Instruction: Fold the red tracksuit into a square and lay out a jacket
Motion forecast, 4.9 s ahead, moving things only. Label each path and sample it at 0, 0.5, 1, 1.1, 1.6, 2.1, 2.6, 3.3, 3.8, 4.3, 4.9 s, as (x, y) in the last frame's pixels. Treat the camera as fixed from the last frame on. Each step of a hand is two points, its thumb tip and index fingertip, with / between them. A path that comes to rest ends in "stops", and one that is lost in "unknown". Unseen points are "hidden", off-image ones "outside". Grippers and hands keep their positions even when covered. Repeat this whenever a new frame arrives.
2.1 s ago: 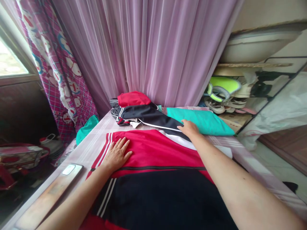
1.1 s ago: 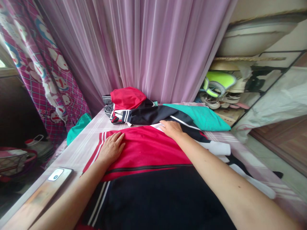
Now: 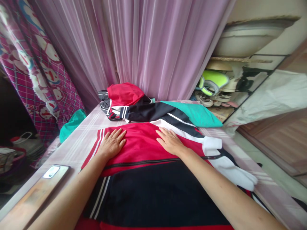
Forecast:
red and navy tracksuit jacket: (153, 163) (156, 162) (158, 165) (158, 166) (157, 168) (159, 171) (159, 162) (162, 167) (158, 174) (158, 180) (161, 177)
left hand: (125, 139)/(126, 131) (126, 143)/(126, 133) (145, 186)/(143, 167) (145, 185)/(143, 166) (145, 189)/(145, 171) (143, 204)/(143, 182) unknown
right hand: (159, 138)/(156, 131) (191, 147)/(189, 139) (175, 199)/(171, 176) (192, 196)/(186, 176) (213, 198)/(203, 180) (198, 200)/(190, 180) (194, 183)/(190, 168) (195, 184)/(191, 168) outside/(231, 218) (256, 227)/(241, 227) (219, 172)/(208, 170)

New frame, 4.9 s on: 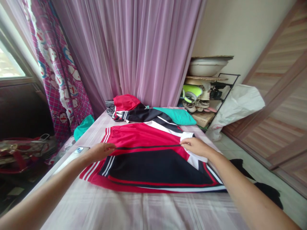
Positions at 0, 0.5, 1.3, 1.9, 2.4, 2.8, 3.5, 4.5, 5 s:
red and navy tracksuit jacket: (149, 149) (145, 152) (151, 155) (152, 160) (151, 157) (152, 158) stops
left hand: (114, 149)/(117, 150) (117, 128)/(117, 125) (107, 139)/(110, 141) (114, 134)/(114, 133) (113, 133)/(113, 134) (123, 142)/(124, 138) (124, 140)/(124, 140) (126, 145)/(127, 143) (120, 140)/(123, 138)
right hand: (182, 144)/(178, 146) (158, 117)/(154, 113) (186, 133)/(189, 138) (181, 130)/(183, 128) (185, 127)/(186, 125) (167, 130)/(168, 130) (190, 139)/(191, 141) (173, 147)/(171, 146) (175, 138)/(170, 136)

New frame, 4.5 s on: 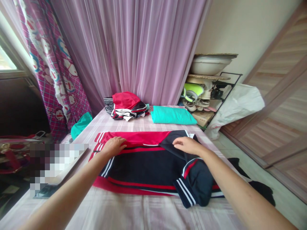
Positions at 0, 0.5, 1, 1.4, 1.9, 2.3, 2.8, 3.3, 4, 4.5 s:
red and navy tracksuit jacket: (154, 160) (153, 159) (151, 159) (150, 159) (148, 161) (148, 160) (148, 159) (149, 159) (151, 157) (155, 156)
left hand: (125, 145)/(126, 142) (119, 139)/(122, 138) (111, 148)/(114, 149) (109, 132)/(111, 132) (110, 136)/(105, 139) (112, 135)/(110, 131) (126, 147)/(128, 137) (126, 146)/(126, 136) (172, 168)/(170, 165) (178, 168)/(173, 167)
right hand: (174, 148)/(172, 147) (175, 138)/(170, 137) (174, 149)/(170, 146) (170, 132)/(168, 133) (176, 134)/(174, 131) (173, 134)/(172, 130) (163, 137)/(163, 133) (175, 135)/(174, 133) (201, 144)/(198, 146) (203, 145)/(199, 145)

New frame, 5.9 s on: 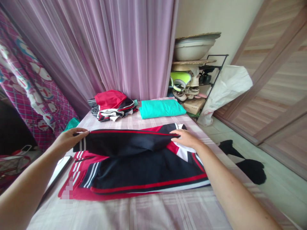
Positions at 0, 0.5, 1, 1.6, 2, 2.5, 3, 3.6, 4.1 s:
right hand: (171, 138)/(169, 135) (176, 128)/(176, 130) (172, 129)/(171, 130) (173, 128)/(171, 128) (173, 128)/(171, 127) (130, 144)/(132, 137) (163, 129)/(165, 125) (160, 131)/(163, 126) (142, 150)/(143, 142)

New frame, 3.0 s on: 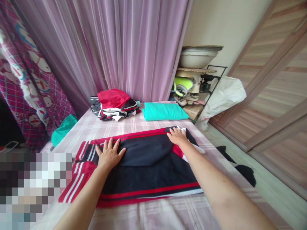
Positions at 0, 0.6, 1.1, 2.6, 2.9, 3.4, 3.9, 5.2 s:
red and navy tracksuit jacket: (140, 162) (143, 162) (147, 163) (148, 163) (148, 162) (144, 163) (143, 161) (144, 160)
left hand: (123, 148)/(118, 139) (125, 148)/(119, 139) (125, 148)/(119, 140) (102, 148)/(97, 142) (102, 148)/(98, 143) (101, 149)/(98, 143) (101, 148)/(98, 142) (163, 178)/(164, 175)
right hand: (167, 132)/(168, 128) (164, 134)/(166, 129) (147, 153)/(147, 144) unknown

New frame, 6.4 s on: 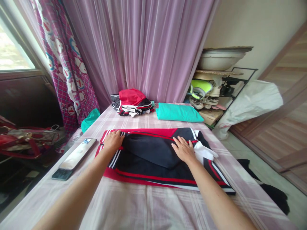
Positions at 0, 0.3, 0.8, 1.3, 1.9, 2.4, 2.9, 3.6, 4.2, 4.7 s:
red and navy tracksuit jacket: (157, 155) (158, 155) (158, 155) (154, 154) (151, 154) (152, 154) (152, 156) (154, 155) (156, 156) (157, 157)
left hand: (125, 135)/(122, 133) (121, 137)/(118, 133) (118, 136)/(116, 132) (135, 140)/(134, 133) (138, 143)/(134, 134) stops
right hand: (173, 144)/(173, 138) (175, 143)/(175, 138) (177, 143)/(177, 139) (160, 144)/(160, 136) (183, 143)/(184, 137) (153, 155)/(152, 146) (159, 145)/(160, 137) (158, 147)/(159, 140) stops

